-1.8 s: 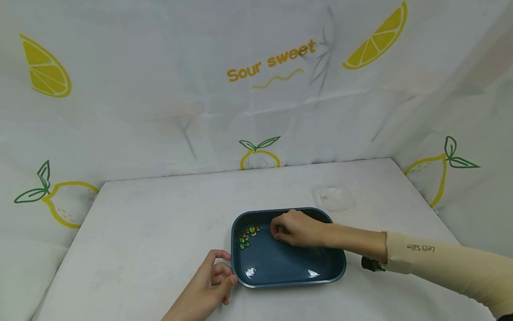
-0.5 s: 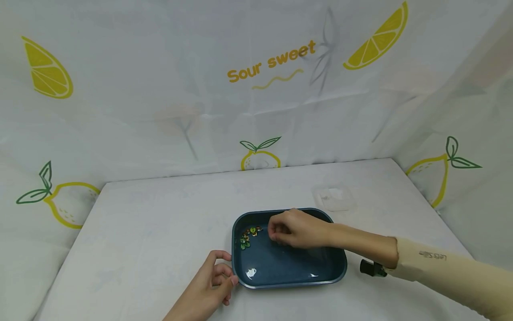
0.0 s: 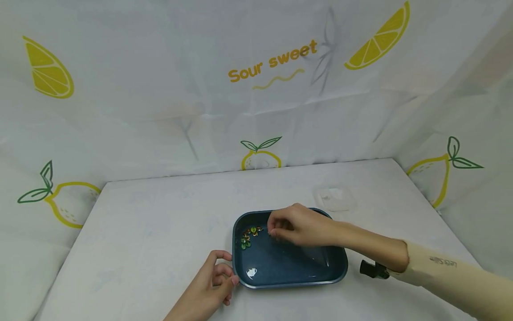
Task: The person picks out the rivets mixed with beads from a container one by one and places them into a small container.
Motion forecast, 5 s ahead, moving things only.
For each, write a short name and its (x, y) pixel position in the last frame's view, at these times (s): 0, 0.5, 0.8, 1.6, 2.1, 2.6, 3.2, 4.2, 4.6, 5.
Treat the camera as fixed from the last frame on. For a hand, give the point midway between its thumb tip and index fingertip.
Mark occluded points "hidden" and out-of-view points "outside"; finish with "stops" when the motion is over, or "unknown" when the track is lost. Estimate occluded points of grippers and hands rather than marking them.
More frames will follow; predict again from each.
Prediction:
small gold rivet: hidden (271, 227) (274, 223) (286, 211) (305, 198) (320, 191) (335, 182) (341, 182) (335, 195) (335, 195)
right hand: (279, 237) (281, 231) (283, 227) (295, 216) (315, 204) (331, 195) (345, 187) stops

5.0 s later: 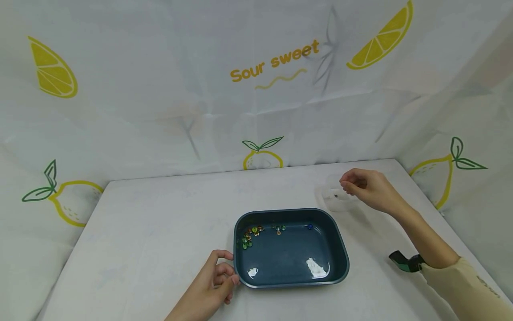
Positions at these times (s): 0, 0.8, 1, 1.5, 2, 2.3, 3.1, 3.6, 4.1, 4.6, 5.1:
right hand: (350, 186) (335, 188) (326, 193) (309, 205) (296, 216) (289, 222) (285, 235) (285, 236) (287, 237) (289, 240) (289, 242)

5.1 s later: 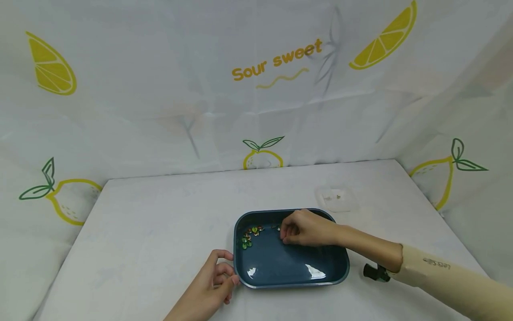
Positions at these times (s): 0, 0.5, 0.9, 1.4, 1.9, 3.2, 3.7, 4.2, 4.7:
small gold rivet: (283, 241) (285, 236) (291, 225) (299, 212) (315, 200) (339, 182) (340, 182) (338, 183) (337, 185)
right hand: (289, 242) (291, 237) (300, 226) (308, 217) (324, 205) (348, 186) (349, 185) (346, 186) (345, 187)

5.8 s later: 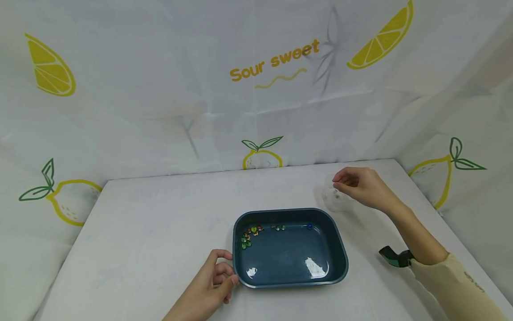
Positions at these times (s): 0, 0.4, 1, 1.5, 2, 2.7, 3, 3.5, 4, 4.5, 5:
right hand: (342, 186) (336, 187) (322, 193) (307, 201) (288, 212) (264, 224) (259, 232) (253, 238) (253, 239) (256, 243) (258, 241)

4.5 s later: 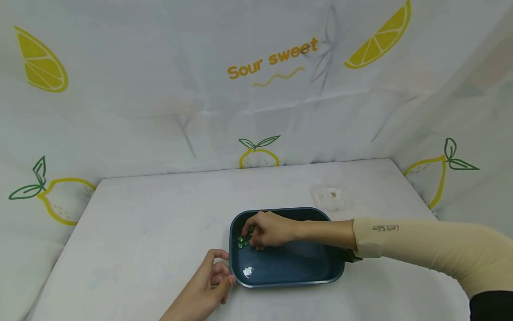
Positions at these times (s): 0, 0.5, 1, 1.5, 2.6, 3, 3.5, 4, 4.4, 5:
small gold rivet: hidden hidden hidden hidden (258, 243) (261, 241) (267, 229) (279, 218) (292, 207) (318, 186)
right hand: (253, 242) (255, 240) (259, 244) (264, 252) (265, 243) (268, 241) (277, 231) (290, 222) (302, 210) (329, 189)

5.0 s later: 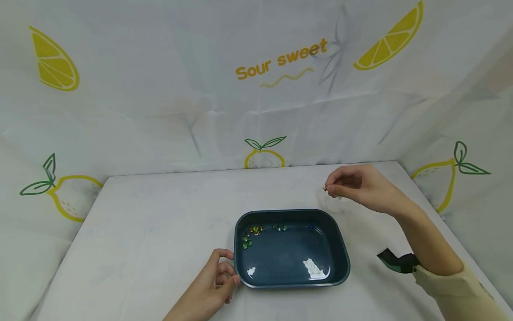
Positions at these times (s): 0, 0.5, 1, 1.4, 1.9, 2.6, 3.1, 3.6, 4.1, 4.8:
small gold rivet: (325, 188) (341, 179) (345, 178) (345, 180) (345, 183) (343, 187) (342, 188) (343, 188) (341, 189) (341, 197)
right hand: (336, 191) (352, 182) (357, 180) (354, 182) (353, 185) (352, 188) stops

